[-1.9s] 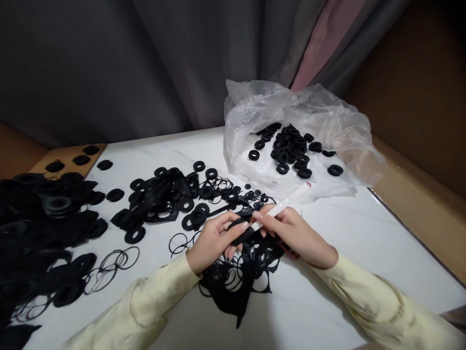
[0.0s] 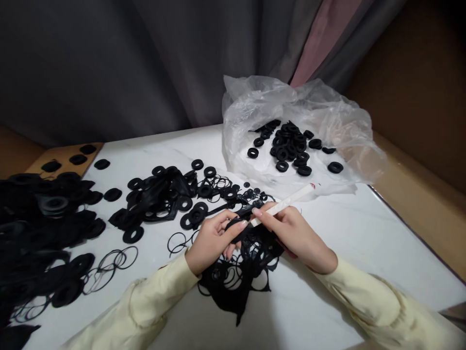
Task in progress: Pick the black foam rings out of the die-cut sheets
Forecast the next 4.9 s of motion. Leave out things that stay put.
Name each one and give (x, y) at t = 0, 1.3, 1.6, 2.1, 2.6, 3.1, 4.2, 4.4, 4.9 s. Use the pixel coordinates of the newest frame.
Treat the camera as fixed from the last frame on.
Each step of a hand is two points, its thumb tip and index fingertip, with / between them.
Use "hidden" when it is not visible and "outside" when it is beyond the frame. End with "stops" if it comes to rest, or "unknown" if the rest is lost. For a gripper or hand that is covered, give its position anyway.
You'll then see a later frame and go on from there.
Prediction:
white pointed tool: (282, 204) (291, 235) (289, 248) (295, 252) (296, 242) (302, 242) (304, 241) (295, 251) (296, 281)
black die-cut foam sheet: (244, 266) (245, 271) (245, 273) (238, 283) (239, 277) (246, 272) (236, 281) stops
black foam ring: (238, 227) (236, 240) (230, 245) (227, 254) (231, 258) (227, 241) (224, 232) (227, 234) (230, 238)
left hand: (247, 223)/(241, 227) (230, 228)/(242, 244) (233, 210)/(233, 257) (237, 267)/(268, 249) (240, 276)/(271, 240) (231, 252)/(259, 220) (231, 222)/(251, 210) (234, 218)/(247, 227) (237, 218)/(246, 234)
right hand: (255, 211)/(265, 226) (256, 222)/(251, 234) (253, 225)/(251, 238) (254, 226)/(252, 237) (257, 223)/(252, 231) (267, 214)/(259, 218) (251, 238)/(245, 246) (247, 244)/(239, 248) (251, 246)/(244, 252)

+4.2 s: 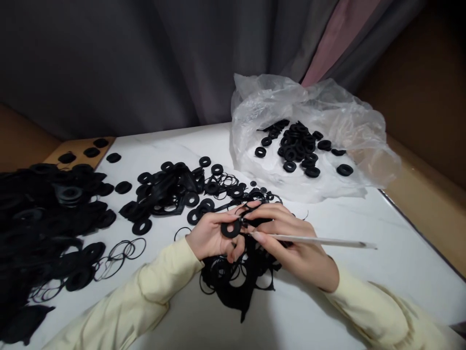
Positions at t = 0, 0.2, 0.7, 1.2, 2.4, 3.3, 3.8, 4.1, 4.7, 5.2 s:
white pointed tool: (313, 240) (304, 249) (303, 279) (299, 284) (299, 237) hidden hidden hidden (254, 264) (228, 264)
black die-cut foam sheet: (244, 274) (244, 274) (244, 274) (244, 274) (245, 263) (248, 314) hidden hidden (245, 280) (247, 280)
black foam ring: (231, 227) (233, 230) (237, 234) (239, 239) hidden hidden hidden hidden hidden hidden
black foam ring: hidden hidden hidden hidden hidden hidden hidden outside hidden (196, 285)
left hand: (237, 218)/(258, 208) (241, 215)/(253, 224) (244, 214)/(252, 231) (250, 241)/(253, 249) (218, 218)/(220, 204) (248, 244)/(255, 222) unknown
right hand: (259, 234)/(253, 241) (254, 240)/(246, 244) (258, 243)/(251, 248) (262, 239)/(251, 237) (262, 219)/(258, 215) unknown

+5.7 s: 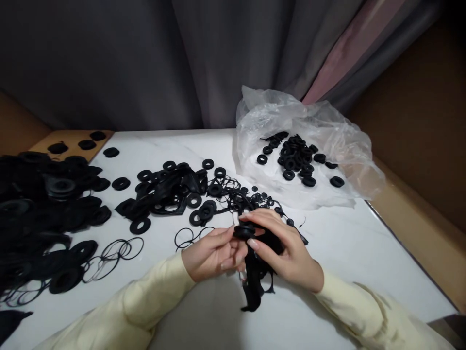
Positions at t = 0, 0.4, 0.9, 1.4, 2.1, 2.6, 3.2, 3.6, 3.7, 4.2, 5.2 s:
black foam ring: (245, 231) (258, 230) (278, 229) (267, 254) (270, 249) (287, 180) hidden hidden hidden hidden hidden
black foam ring: hidden hidden hidden hidden hidden (217, 247) (233, 226) (236, 233) (237, 234) (241, 226) hidden
left hand: (237, 227)/(252, 241) (230, 217)/(267, 252) (233, 239)/(250, 257) (258, 252)/(272, 221) (233, 207)/(266, 219) (220, 252)/(210, 251) (235, 242)/(236, 211) (234, 242)/(228, 210) (233, 241)/(231, 210) (233, 230)/(236, 205) (223, 232)/(231, 207)
right hand: (255, 243)/(243, 219) (264, 228)/(256, 215) (279, 209)/(259, 211) (271, 227)/(255, 232) (270, 215)/(247, 240) (291, 167)/(283, 183) (255, 201)/(234, 190) (250, 253)/(222, 211) (248, 252)/(224, 219) (253, 242)/(234, 220) (270, 197)/(257, 180)

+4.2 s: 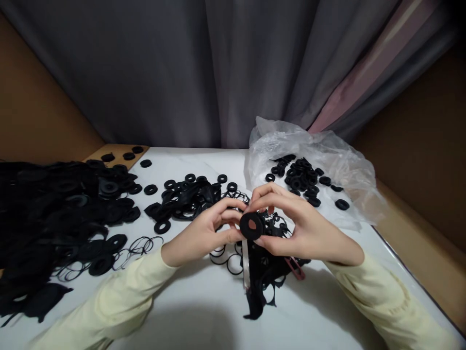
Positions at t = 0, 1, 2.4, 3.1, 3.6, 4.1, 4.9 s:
black foam ring: hidden (236, 221) (247, 227) (309, 173) hidden hidden hidden
black foam ring: hidden hidden hidden (220, 219) (227, 229) (253, 245) (254, 204)
left hand: (245, 230)/(248, 211) (236, 232)/(244, 213) (239, 232)/(262, 212) (209, 229)/(212, 227) (230, 238)/(230, 225) (248, 256)/(258, 228) (236, 213)/(247, 202)
right hand: (261, 240)/(248, 219) (277, 207)/(267, 193) (259, 233)/(246, 225) (307, 176)/(303, 170) (274, 201)/(263, 190) (260, 253)/(243, 205) (259, 214)/(249, 193)

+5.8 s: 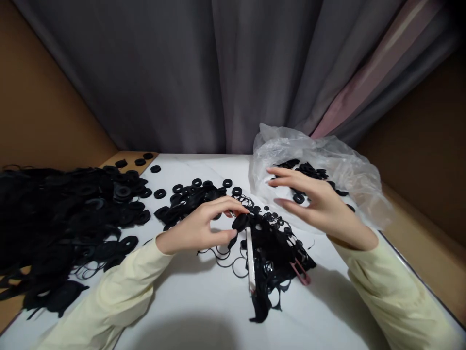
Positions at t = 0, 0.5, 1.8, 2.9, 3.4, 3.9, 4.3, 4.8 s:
black foam ring: (241, 223) (247, 234) (244, 216) hidden hidden hidden hidden hidden
black foam ring: hidden hidden hidden (216, 213) (237, 215) (245, 226) stops
left hand: (236, 229)/(251, 215) (239, 243)/(254, 208) (230, 213)/(258, 220) (211, 217)/(219, 207) (233, 226)/(242, 206) (240, 242)/(248, 213) (246, 243)/(250, 214) (242, 260)/(252, 204)
right hand: (282, 199)/(269, 186) (256, 238)/(245, 226) (249, 230)/(240, 212) (280, 177)/(278, 180) (261, 213)/(253, 199) (255, 243)/(242, 213) (255, 241)/(241, 220) (252, 242)/(243, 217)

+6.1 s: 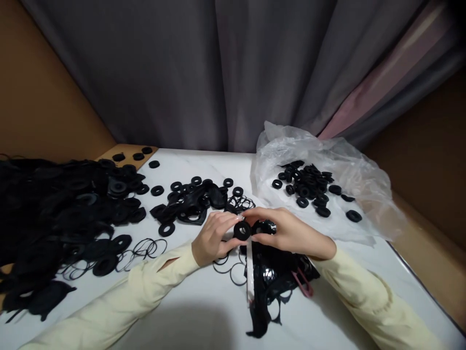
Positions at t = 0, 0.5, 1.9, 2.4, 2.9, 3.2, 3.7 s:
pink thread snips: (302, 282) (302, 282) (305, 272) (321, 266) (310, 264) (302, 262) (296, 270)
black foam ring: (242, 230) (241, 232) (243, 223) (259, 256) (255, 250) (248, 254) (251, 281)
left hand: (246, 243)/(242, 220) (244, 245)/(239, 214) (247, 230)/(254, 215) (265, 266)/(275, 262) (260, 258)/(270, 258) (251, 265)/(264, 264) (252, 296)/(258, 300)
right hand: (254, 238)/(240, 216) (248, 237)/(237, 222) (300, 273)/(307, 282) (337, 279)/(311, 260) unknown

